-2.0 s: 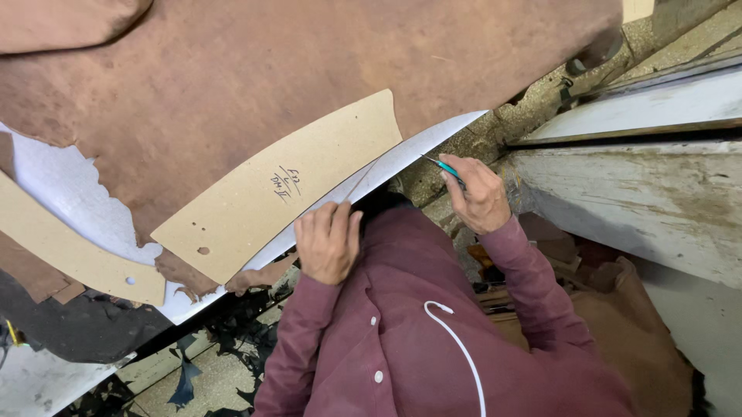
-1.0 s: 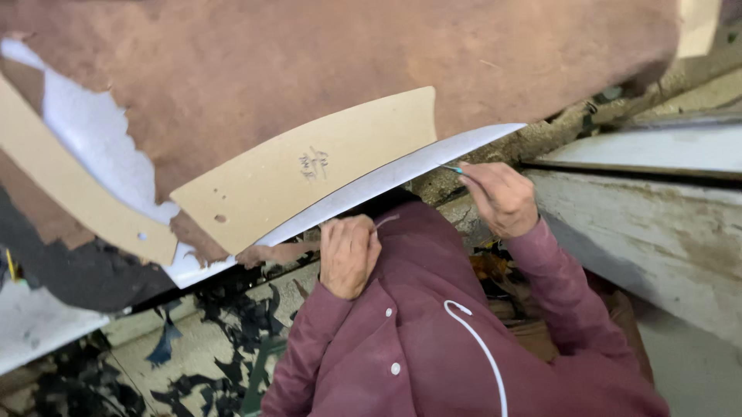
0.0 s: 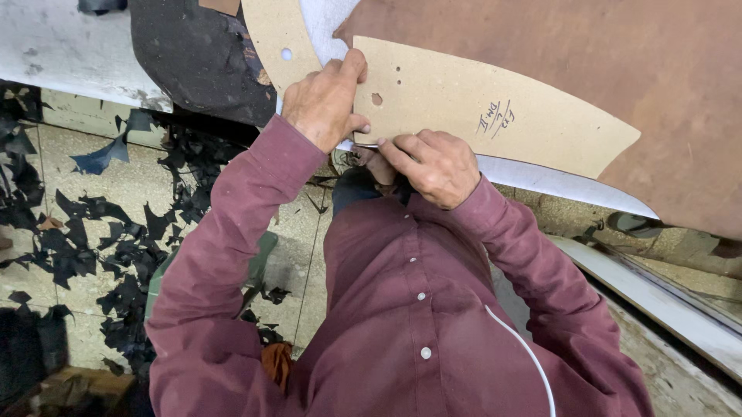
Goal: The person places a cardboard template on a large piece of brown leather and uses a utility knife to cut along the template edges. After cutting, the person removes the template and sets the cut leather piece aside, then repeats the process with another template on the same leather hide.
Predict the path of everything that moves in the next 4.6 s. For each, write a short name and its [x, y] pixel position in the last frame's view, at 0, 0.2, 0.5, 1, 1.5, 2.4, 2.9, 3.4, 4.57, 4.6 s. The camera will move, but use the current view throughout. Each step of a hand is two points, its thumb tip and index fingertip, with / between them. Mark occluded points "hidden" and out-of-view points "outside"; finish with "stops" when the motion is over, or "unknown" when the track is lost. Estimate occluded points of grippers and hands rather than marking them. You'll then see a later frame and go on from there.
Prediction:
teal utility knife: [373, 145] [369, 146] [367, 145] [473, 179] [508, 219] hidden hidden [423, 231] [359, 165] [359, 169]
small ragged brown leather scrap: [335, 107] [335, 107] [335, 107] [335, 107] [335, 107] [335, 107] [335, 107] [335, 107] [331, 90] [331, 89]
left hand: [367, 126]/[356, 75] [369, 128]/[358, 76] [366, 127]/[359, 76] [367, 128]/[361, 83] [353, 152]/[345, 137] [432, 69]/[475, 81] [434, 83]/[479, 86] [390, 99]/[471, 73] [342, 139]/[349, 134] [341, 140]/[348, 135]
right hand: [403, 165]/[383, 140] [396, 168]/[377, 140] [380, 165]/[373, 140] [478, 185]/[481, 172] [501, 217]/[511, 203] [357, 94]/[364, 77] [355, 115]/[360, 98] [414, 236]/[431, 226] [357, 194]/[363, 166] [357, 197]/[363, 171]

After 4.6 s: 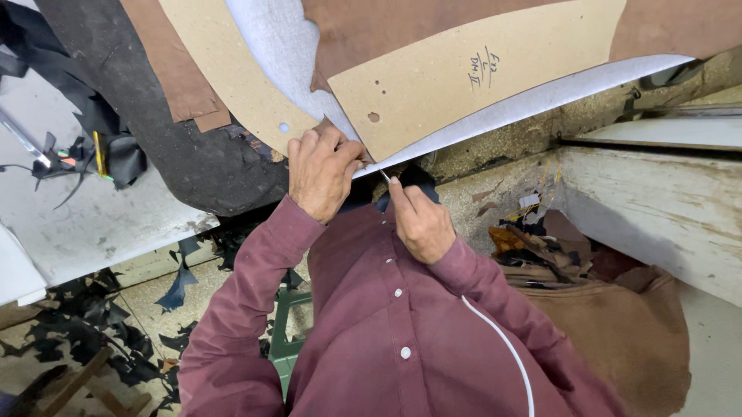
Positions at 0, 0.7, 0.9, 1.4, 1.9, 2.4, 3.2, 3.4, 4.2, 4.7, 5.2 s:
teal utility knife: [387, 178] [506, 174] [444, 195] [555, 177] [536, 162] [529, 129] [599, 73] [611, 47] [382, 36] [387, 56] [612, 8]
small ragged brown leather scrap: [329, 129] [236, 58] [236, 54] [226, 50] [226, 49] [228, 48] [259, 71] stops
left hand: [359, 163]/[362, 156] [305, 99]/[293, 74] [314, 88]/[302, 66] [286, 73]/[279, 69] [281, 74]/[274, 69] [285, 67]/[277, 61] [464, 102]/[451, 92] [437, 104]/[412, 90] [430, 99]/[372, 84] [430, 120]/[378, 105] [417, 135]/[358, 102]
right hand: [399, 202]/[392, 178] [511, 164]/[515, 148] [449, 185]/[446, 167] [579, 193]/[570, 150] [533, 159]/[526, 134] [524, 143]/[523, 117] [588, 80]/[589, 54] [599, 54]/[603, 30] [372, 70]/[342, 50] [378, 87]/[350, 59] [587, 29]/[570, 1]

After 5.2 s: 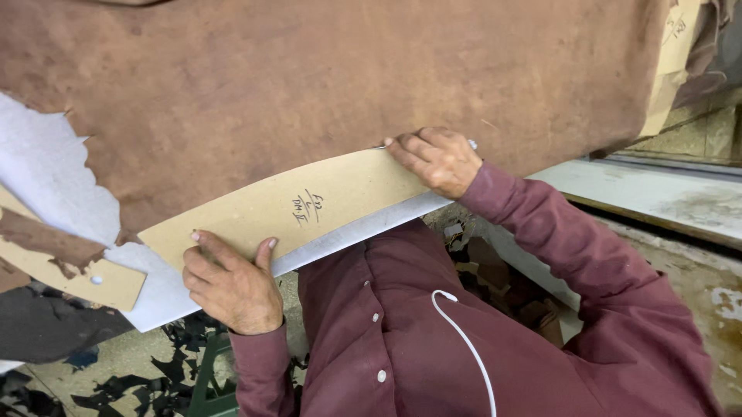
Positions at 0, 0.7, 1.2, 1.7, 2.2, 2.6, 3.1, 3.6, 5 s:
teal utility knife: [427, 146] [475, 138] [430, 152] [427, 178] [474, 212] [436, 212] [450, 227] [510, 207] [462, 98]
wide curved cardboard template: [301, 208] [301, 208] [301, 208] [301, 208] [301, 208] [302, 205] [450, 203] [394, 137] [314, 112]
left hand: [275, 241]/[191, 232] [261, 237]/[187, 226] [379, 188]/[404, 150] [381, 186]/[404, 151] [353, 197]/[373, 159] [296, 251]/[267, 185] [318, 272]/[320, 249] [296, 219]/[272, 200] [195, 190]/[145, 150]
right hand: [411, 160]/[389, 139] [461, 141]/[446, 127] [437, 174]/[436, 148] [426, 198]/[431, 180] [463, 226]/[476, 206] [419, 207]/[429, 183] [430, 223]/[426, 196] [493, 188]/[495, 182] [434, 95]/[446, 58]

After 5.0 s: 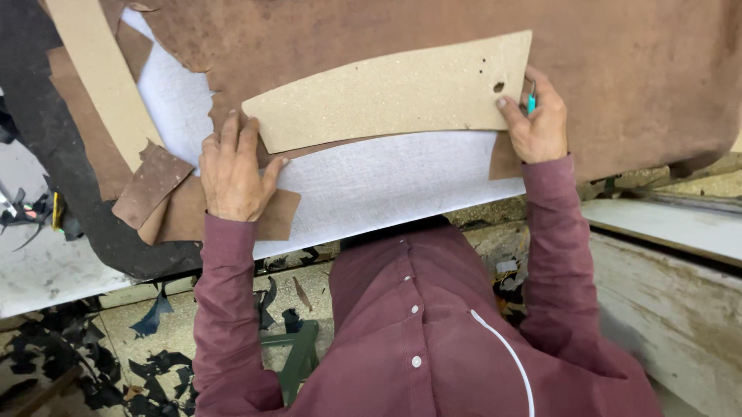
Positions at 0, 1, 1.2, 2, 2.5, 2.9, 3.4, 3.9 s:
teal utility knife: [531, 102] [514, 121] [434, 258] [507, 138] [510, 141] [512, 138] [517, 137] [518, 136]
wide curved cardboard template: [392, 95] [387, 97] [341, 146] [380, 94] stops
left hand: [280, 162]/[251, 121] [269, 165]/[242, 138] [265, 166]/[240, 141] [268, 163]/[241, 136] [306, 175]/[291, 162] [318, 171]/[287, 152] [329, 176]/[286, 155] [266, 148]/[254, 130]
right hand: [503, 98]/[518, 64] [493, 105]/[525, 72] [393, 238]/[383, 215] [491, 129]/[512, 101] [495, 134]/[509, 112] [495, 131]/[510, 111] [500, 133]/[511, 112] [505, 129]/[509, 113]

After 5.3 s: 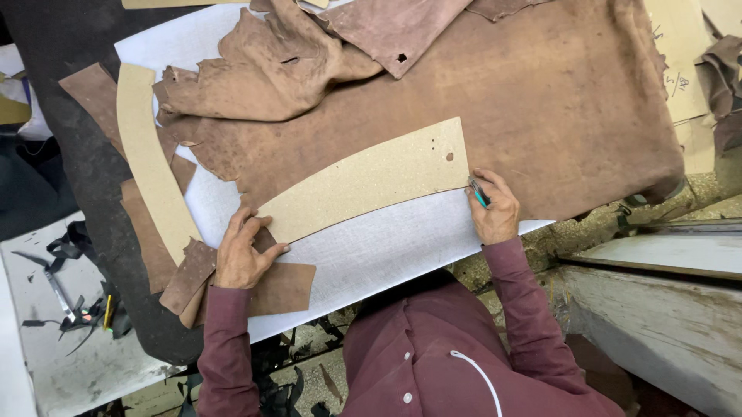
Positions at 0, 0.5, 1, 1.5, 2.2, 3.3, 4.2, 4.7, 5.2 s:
teal utility knife: [480, 196] [480, 194] [481, 193] [480, 188] [475, 193] [475, 195] [502, 207] [464, 136] [470, 176]
left hand: [286, 248]/[267, 220] [296, 246]/[268, 223] [294, 243]/[267, 224] [322, 223]/[276, 186] [381, 332]/[379, 329] [370, 370]/[365, 375] [366, 345]/[363, 348] [446, 198]/[443, 141] [449, 203]/[445, 146]
right hand: [470, 190]/[472, 179] [470, 190]/[472, 181] [470, 189]/[474, 183] [468, 185]/[473, 177] [466, 191]/[472, 181] [466, 192]/[472, 182] [496, 207]/[504, 190] [466, 146]/[469, 129] [472, 202]/[472, 177]

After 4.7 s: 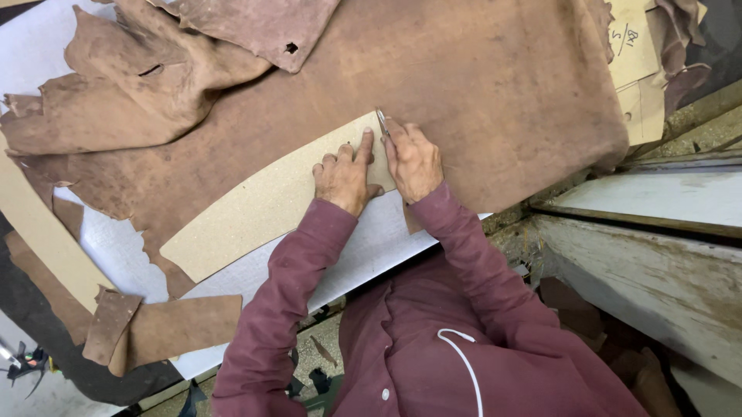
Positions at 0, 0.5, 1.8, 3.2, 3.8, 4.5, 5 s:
teal utility knife: [384, 127] [397, 171] [204, 206] [437, 99] [273, 286] hidden hidden
left hand: [382, 191]/[368, 129] [387, 194]/[374, 131] [344, 249]/[287, 209] [320, 269]/[255, 220] [209, 232]/[230, 205] [247, 223]/[284, 198] [256, 224]/[291, 196]
right hand: [388, 138]/[388, 118] [402, 199]/[399, 172] [205, 225]/[182, 226] [416, 114]/[398, 103] [270, 286]/[266, 268] [220, 277]/[212, 261] [240, 288]/[219, 265]

